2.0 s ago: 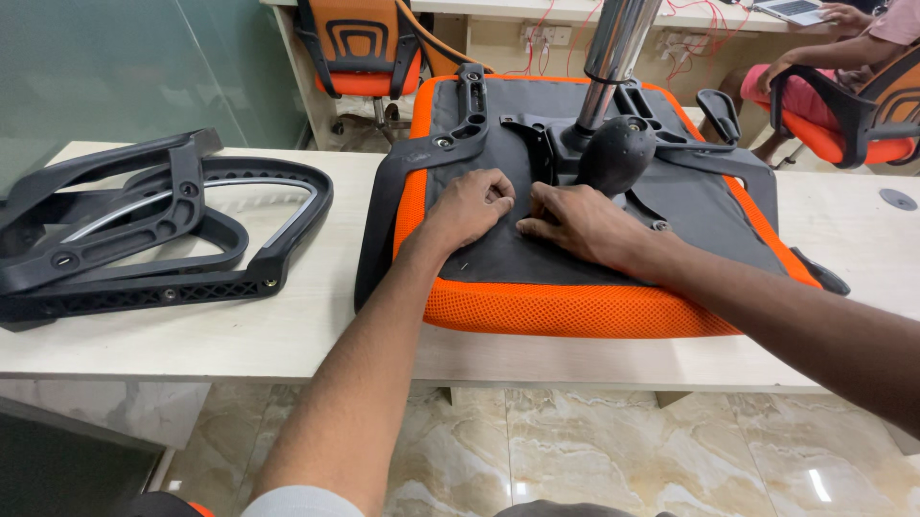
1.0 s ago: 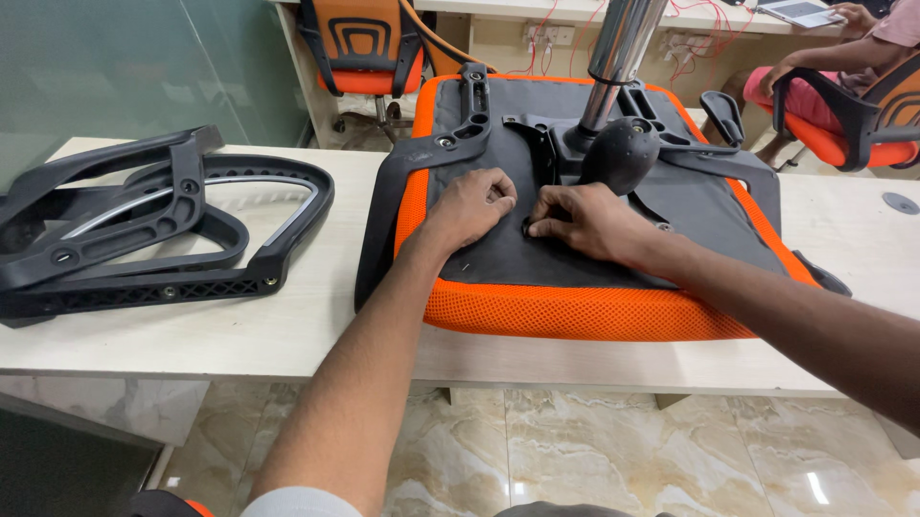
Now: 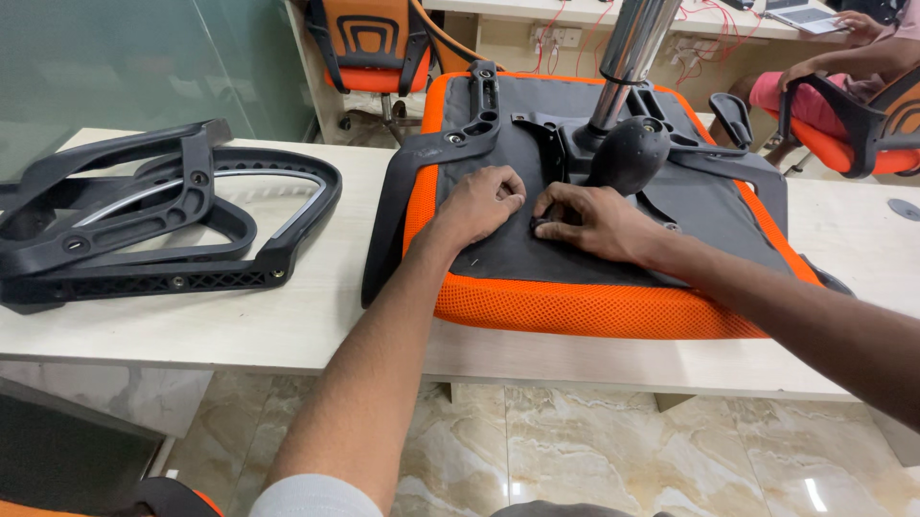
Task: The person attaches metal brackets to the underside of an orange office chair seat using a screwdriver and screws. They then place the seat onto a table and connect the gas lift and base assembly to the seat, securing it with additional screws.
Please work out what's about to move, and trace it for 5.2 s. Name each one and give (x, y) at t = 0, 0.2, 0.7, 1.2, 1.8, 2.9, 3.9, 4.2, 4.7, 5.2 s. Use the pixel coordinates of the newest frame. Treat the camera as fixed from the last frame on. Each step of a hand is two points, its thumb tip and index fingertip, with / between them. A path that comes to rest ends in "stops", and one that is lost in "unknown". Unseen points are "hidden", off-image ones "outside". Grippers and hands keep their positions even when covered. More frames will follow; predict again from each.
small metal screw: (536, 224) (535, 224) hidden hidden (537, 226) (541, 227) (536, 228) (527, 227) (512, 226) (512, 226)
left hand: (521, 199)/(518, 194) (520, 200)/(516, 196) (519, 201)/(515, 195) (519, 201)/(514, 196) (519, 201)/(515, 194) (518, 201)/(515, 196) (515, 202)/(511, 198) (542, 200)/(532, 193) (678, 217)/(681, 208) (898, 298)/(896, 297)
right hand: (538, 230)/(545, 217) (537, 228)/(550, 223) (535, 231)/(556, 220) (536, 233)/(548, 223) (540, 229)/(545, 215) (549, 232)/(546, 216) (544, 233)/(547, 220) (563, 213)/(561, 200) (680, 225)/(680, 223) (903, 314)/(888, 319)

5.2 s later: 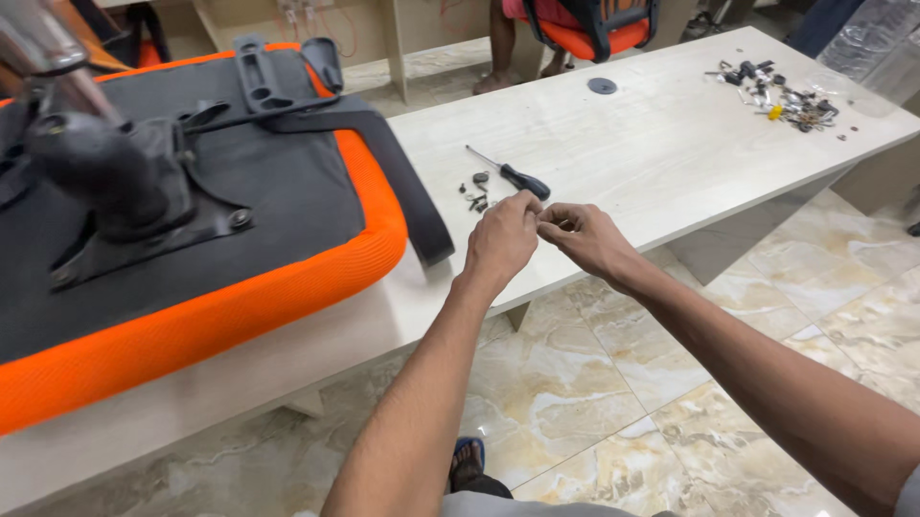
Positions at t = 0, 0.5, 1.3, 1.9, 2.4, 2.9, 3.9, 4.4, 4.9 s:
black-handled screwdriver: (510, 174) (510, 174) (583, 154) (82, 40) outside outside outside outside outside
small metal screw: (63, 276) (63, 276) (63, 276) (63, 276) (63, 276) (63, 276) outside outside outside
left hand: (530, 213)/(534, 212) (537, 220)/(535, 217) (578, 239)/(553, 228) (142, 170)/(131, 171) outside outside outside outside outside
right hand: (539, 226)/(540, 233) (556, 216)/(566, 186) (608, 118)/(579, 133) outside outside outside outside outside outside

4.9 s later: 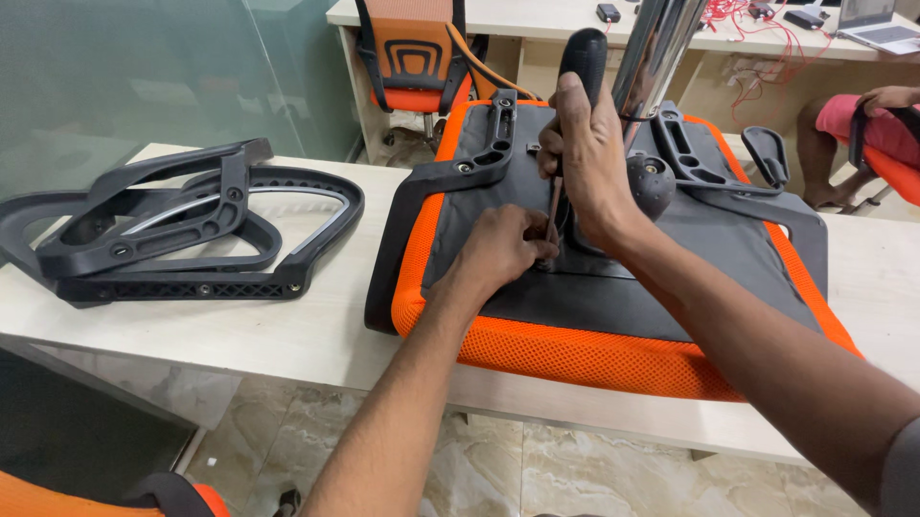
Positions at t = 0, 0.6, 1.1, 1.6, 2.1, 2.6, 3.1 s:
right hand: (564, 74)/(563, 108) (557, 61)/(568, 88) (582, 37)/(574, 99) (550, 60)/(560, 99) (556, 56)/(547, 83) (561, 64)/(569, 94) (566, 67)/(576, 99)

